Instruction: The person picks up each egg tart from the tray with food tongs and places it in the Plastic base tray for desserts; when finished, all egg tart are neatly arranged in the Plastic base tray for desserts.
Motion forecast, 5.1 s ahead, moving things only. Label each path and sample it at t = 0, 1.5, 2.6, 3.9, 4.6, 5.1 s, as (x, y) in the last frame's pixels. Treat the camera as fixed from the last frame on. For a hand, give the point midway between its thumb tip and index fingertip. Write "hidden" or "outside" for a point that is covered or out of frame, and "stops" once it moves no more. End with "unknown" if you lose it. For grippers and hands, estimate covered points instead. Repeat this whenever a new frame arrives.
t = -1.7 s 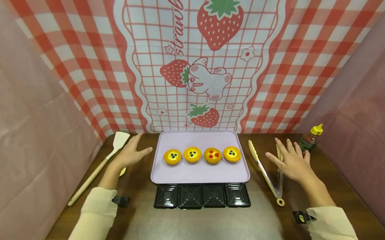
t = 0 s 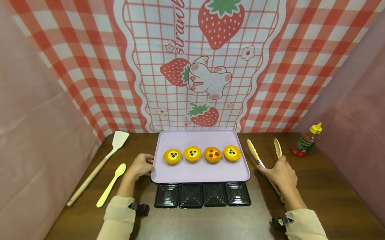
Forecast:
yellow-tipped food tongs: (269, 166) (258, 159) (255, 162) (272, 177) (270, 197) (269, 201)
blueberry egg tart: (232, 153) (232, 153) (231, 153) (241, 162) (238, 183) (238, 188)
right hand: (269, 164) (254, 162) (251, 163) (269, 177) (266, 198) (266, 202)

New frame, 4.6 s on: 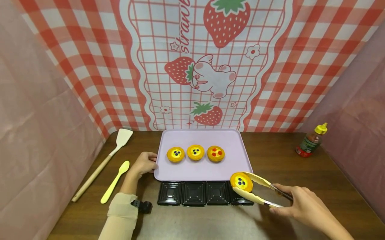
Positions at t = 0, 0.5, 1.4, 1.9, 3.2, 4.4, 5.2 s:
yellow-tipped food tongs: (274, 197) (273, 201) (273, 204) (275, 195) (242, 159) (239, 160) (246, 160)
right hand: (270, 198) (269, 202) (272, 204) (270, 194) (241, 158) (237, 160) (244, 160)

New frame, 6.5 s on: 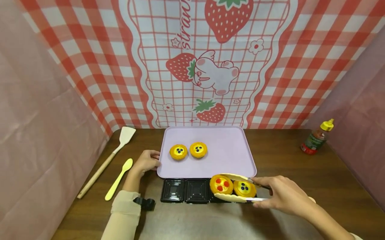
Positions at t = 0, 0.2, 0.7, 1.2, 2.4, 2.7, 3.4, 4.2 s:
yellow-tipped food tongs: (256, 191) (254, 192) (253, 193) (251, 192) (235, 156) (226, 152) (218, 153) (220, 154)
right hand: (251, 192) (249, 192) (248, 194) (249, 192) (233, 156) (224, 152) (218, 153) (219, 154)

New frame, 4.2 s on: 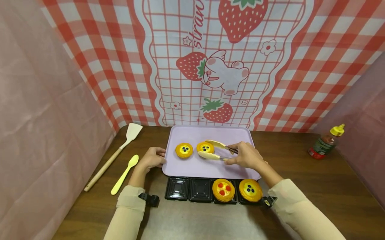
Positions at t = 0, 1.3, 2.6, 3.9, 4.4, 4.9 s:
yellow-tipped food tongs: (226, 154) (231, 179) (230, 189) (219, 156) (206, 151) (202, 153)
blueberry egg tart: (205, 149) (201, 178) (201, 189) stops
right hand: (226, 155) (229, 179) (227, 189) (217, 156) (205, 151) (202, 155)

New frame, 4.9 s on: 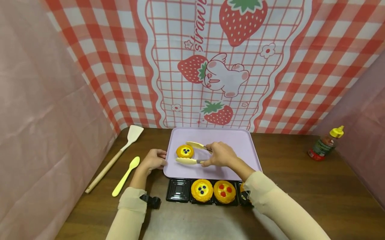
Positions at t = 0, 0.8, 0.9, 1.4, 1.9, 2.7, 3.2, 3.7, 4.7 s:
yellow-tipped food tongs: (203, 155) (207, 151) (208, 150) (215, 151) (214, 161) (207, 180) (205, 183) (203, 183) (243, 160)
blueberry egg tart: (185, 152) (185, 147) (185, 144) (190, 145) (185, 157) (180, 181) (180, 186) stops
right hand: (203, 156) (205, 152) (205, 150) (213, 151) (212, 161) (206, 179) (203, 183) (201, 183) (241, 159)

